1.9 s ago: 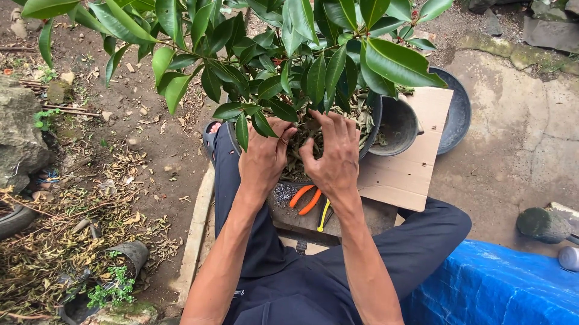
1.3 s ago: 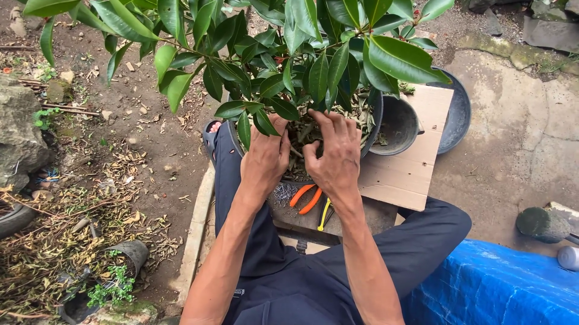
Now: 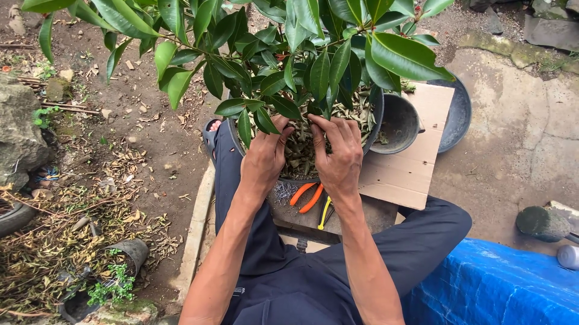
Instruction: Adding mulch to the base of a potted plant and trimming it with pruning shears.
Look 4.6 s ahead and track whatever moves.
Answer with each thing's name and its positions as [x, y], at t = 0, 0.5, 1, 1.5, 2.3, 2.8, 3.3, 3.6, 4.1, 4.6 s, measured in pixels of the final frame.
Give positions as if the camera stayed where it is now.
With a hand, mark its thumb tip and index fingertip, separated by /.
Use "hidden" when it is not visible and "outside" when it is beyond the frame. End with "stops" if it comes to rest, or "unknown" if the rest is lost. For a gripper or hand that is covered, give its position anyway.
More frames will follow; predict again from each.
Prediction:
dry leaf mulch: [301, 150] [303, 149] [310, 146] [321, 144] [306, 145] [301, 144] [301, 146] [306, 146] [312, 145] [307, 145]
left hand: [289, 133]/[294, 114] [294, 132]/[299, 119] [307, 141]/[303, 120] [306, 143]/[302, 124] [287, 148]/[282, 120] [289, 132]/[289, 128] [289, 130]/[283, 125] [298, 134]/[298, 122] stops
right hand: [316, 125]/[310, 115] [317, 127]/[312, 116] [322, 131]/[320, 124] [409, 124]/[418, 112] [298, 135]/[301, 121] [301, 140]/[309, 123] [305, 137]/[311, 117] [303, 134]/[312, 119] [314, 133]/[318, 117] [310, 137]/[316, 116]

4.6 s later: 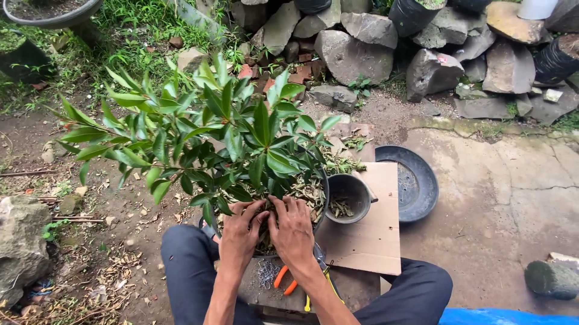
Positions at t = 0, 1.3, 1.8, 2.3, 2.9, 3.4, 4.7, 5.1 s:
dry leaf mulch: [270, 220] [258, 219] [258, 223] [261, 219] [255, 222] [264, 221] [266, 221] [263, 225]
right hand: [271, 213]/[273, 196] [272, 208]/[266, 203] [273, 209]/[268, 205] [272, 209]/[271, 201] [257, 217]/[261, 202] [266, 214]/[268, 197] [270, 211]/[267, 195] [271, 210]/[267, 200]

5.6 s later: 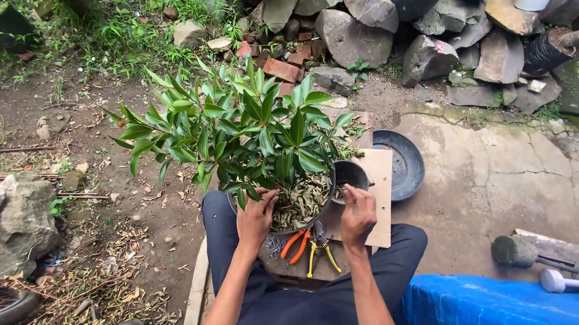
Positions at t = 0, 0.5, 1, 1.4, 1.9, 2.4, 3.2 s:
dry leaf mulch: [295, 203] [294, 205] [284, 207] stops
left hand: [276, 198]/[278, 193] [281, 198]/[278, 194] [277, 205]/[267, 190] [272, 204]/[274, 192] [263, 203]/[269, 189] [272, 204]/[269, 188] [276, 199]/[269, 189]
right hand: [346, 192]/[347, 188] [311, 199]/[312, 195] [282, 195]/[282, 183] [286, 199]/[286, 181] [287, 195]/[284, 181] [288, 196]/[280, 184] [286, 195]/[290, 179]

